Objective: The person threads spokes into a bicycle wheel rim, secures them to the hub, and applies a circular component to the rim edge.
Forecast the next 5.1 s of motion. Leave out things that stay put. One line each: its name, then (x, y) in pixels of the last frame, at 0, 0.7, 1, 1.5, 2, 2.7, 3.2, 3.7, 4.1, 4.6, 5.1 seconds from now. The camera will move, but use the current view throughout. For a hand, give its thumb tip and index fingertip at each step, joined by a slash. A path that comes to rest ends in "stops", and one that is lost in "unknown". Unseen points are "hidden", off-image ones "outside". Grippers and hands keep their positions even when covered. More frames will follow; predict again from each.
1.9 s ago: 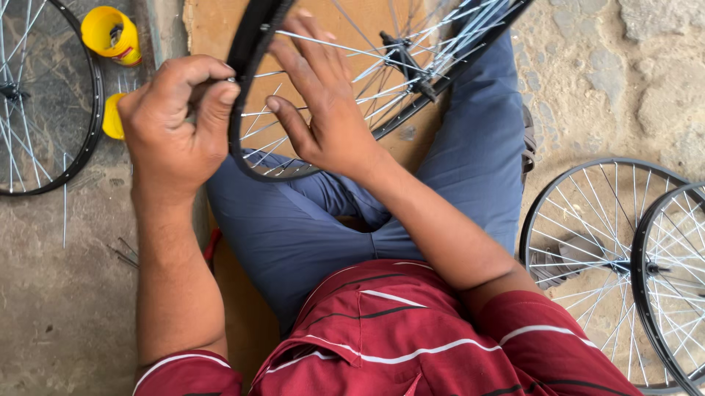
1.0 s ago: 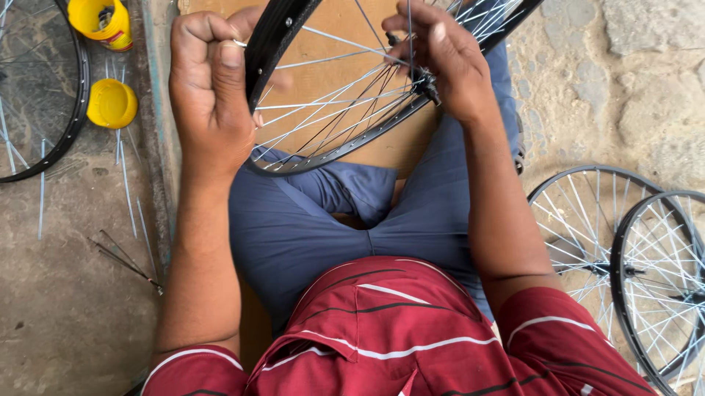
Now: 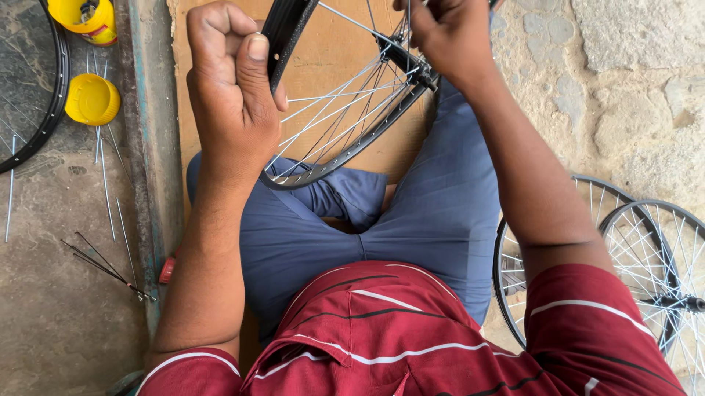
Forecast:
black-rimmed bicycle wheel: (405, 61) (407, 56) (403, 57) (450, 69) (490, 95) (494, 93) (451, 53) (460, 82) (444, 90) (416, 104) (416, 104)
bunch of black spokes: (105, 266) (105, 266) (105, 266) (105, 266) (105, 266) (105, 266) (105, 266) (105, 266) (94, 289) (62, 293) (222, 185)
single dark spoke: (408, 24) (390, 37) (460, 71) (455, 51) (509, 83) (403, 21) (315, 64) (244, 99) (244, 99) (244, 99) hidden
left hand: (260, 31)/(256, 38) (248, 32)/(248, 34) (287, 59)/(287, 63) (300, 36)/(311, 39) (490, 49)/(489, 58) (359, 35)/(369, 49) (256, 27)/(267, 34) (206, 76)/(209, 79) (129, 237)/(125, 237) (136, 200)/(142, 196) (191, 133)/(201, 128)
right hand: outside/(402, 10) (460, 77)/(449, 73) (457, 66)/(450, 57) (670, 52)/(693, 20) outside outside (662, 54)/(663, 45) (617, 126)/(617, 106) (599, 113)/(600, 109) (522, 102)/(516, 98) (299, 224)/(288, 221)

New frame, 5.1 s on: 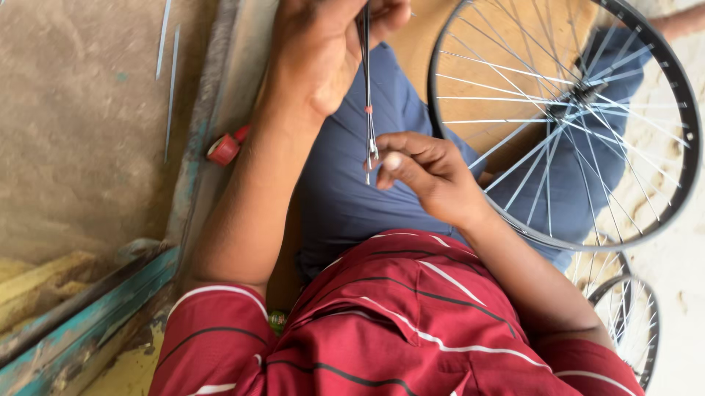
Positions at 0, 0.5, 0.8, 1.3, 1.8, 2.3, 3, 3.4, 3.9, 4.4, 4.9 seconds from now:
bunch of black spokes: (367, 66) (412, 74) (436, 90) (432, 85) (441, 82) (453, 82) (454, 82) (424, 78) (428, 74) (427, 72) (423, 70)
left hand: outside (413, 107)/(414, 98) (424, 129)/(426, 128) (427, 129)/(427, 130) (430, 127)/(432, 124) (430, 128)/(433, 128) (433, 123)/(435, 123) (431, 117)/(435, 112) (427, 109)/(428, 103) (422, 108)/(423, 100) (421, 106)/(423, 98)
right hand: (389, 157)/(372, 148) (419, 155)/(419, 157) (405, 170)/(403, 153) (399, 188)/(386, 187) (412, 163)/(422, 158) (411, 186)/(406, 164) (417, 182)/(402, 158) (435, 148)/(422, 160) (442, 143)/(423, 151) (442, 149)/(437, 150) (441, 139)/(423, 153)

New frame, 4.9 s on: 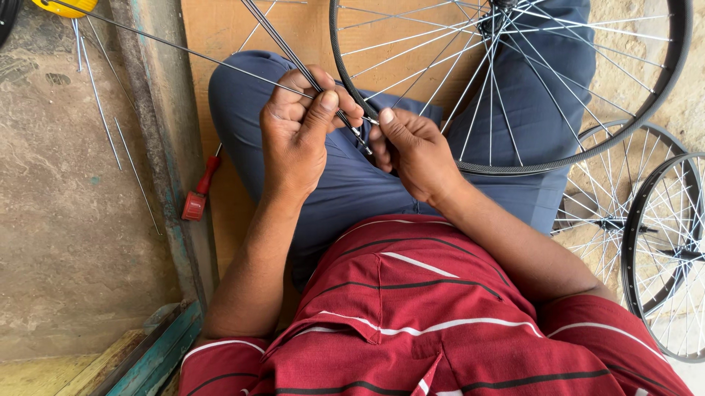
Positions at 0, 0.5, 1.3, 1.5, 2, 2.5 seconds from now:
right hand: (383, 109)/(371, 130) (389, 116)/(374, 120) (383, 123)/(382, 114) (381, 113)/(375, 118) (388, 110)/(372, 121) (391, 109)/(375, 115)

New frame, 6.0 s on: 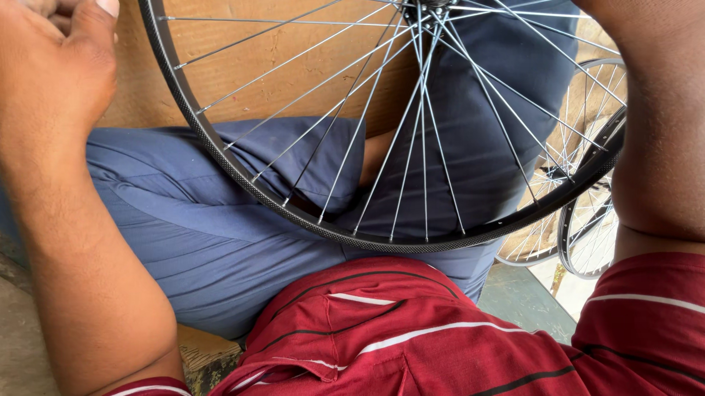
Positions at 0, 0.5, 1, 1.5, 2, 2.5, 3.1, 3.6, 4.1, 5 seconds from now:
black-rimmed bicycle wheel: (424, 9) (424, 9) (392, 13) outside outside outside outside outside outside outside
left hand: (103, 5)/(108, 33) (118, 23)/(113, 60) (396, 60)/(378, 41) outside/(360, 1) outside outside outside outside outside outside

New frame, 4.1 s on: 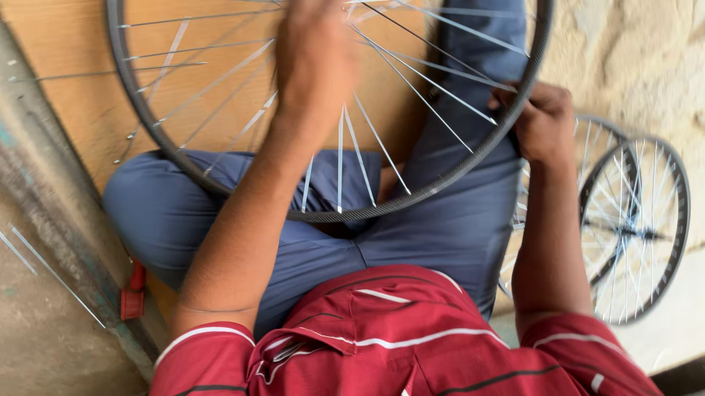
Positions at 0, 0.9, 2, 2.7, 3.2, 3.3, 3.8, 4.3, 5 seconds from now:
black-rimmed bicycle wheel: (325, 11) (344, 14) (362, 88) (361, 103) (352, 103) (351, 102) (349, 102) (352, 67) (373, 41)
left hand: (349, 35)/(352, 21) (442, 62)/(444, 58) (491, 194)/(477, 182) (491, 191)/(467, 181) (486, 189)/(465, 178) (486, 189)/(464, 178) (485, 187)/(463, 178) (480, 189)/(462, 176) (464, 185)/(465, 180)
right hand: (506, 95)/(498, 96) (512, 88)/(516, 59) (552, 178)/(550, 173) (510, 208)/(514, 202) (498, 206)/(511, 203) (496, 204)/(510, 203) (494, 202)/(520, 188) (491, 206)/(498, 206) (464, 206)/(478, 202)

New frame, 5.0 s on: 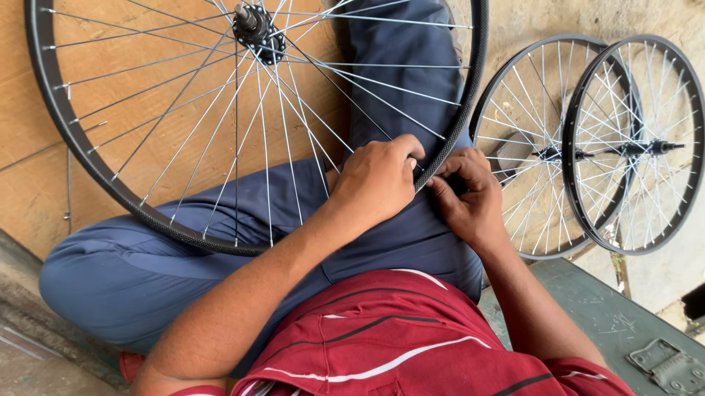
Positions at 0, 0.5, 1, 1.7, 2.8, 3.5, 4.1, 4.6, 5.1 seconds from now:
black-rimmed bicycle wheel: (259, 33) (264, 27) (252, 17) (36, 112) outside outside outside outside outside
left hand: (415, 162)/(416, 154) (404, 181)/(402, 178) (417, 187)/(392, 180) outside unknown
right hand: (426, 181)/(439, 172) (414, 196)/(421, 166) (465, 167)/(487, 148) (389, 56)/(384, 39) (361, 35)/(367, 32) outside outside outside outside

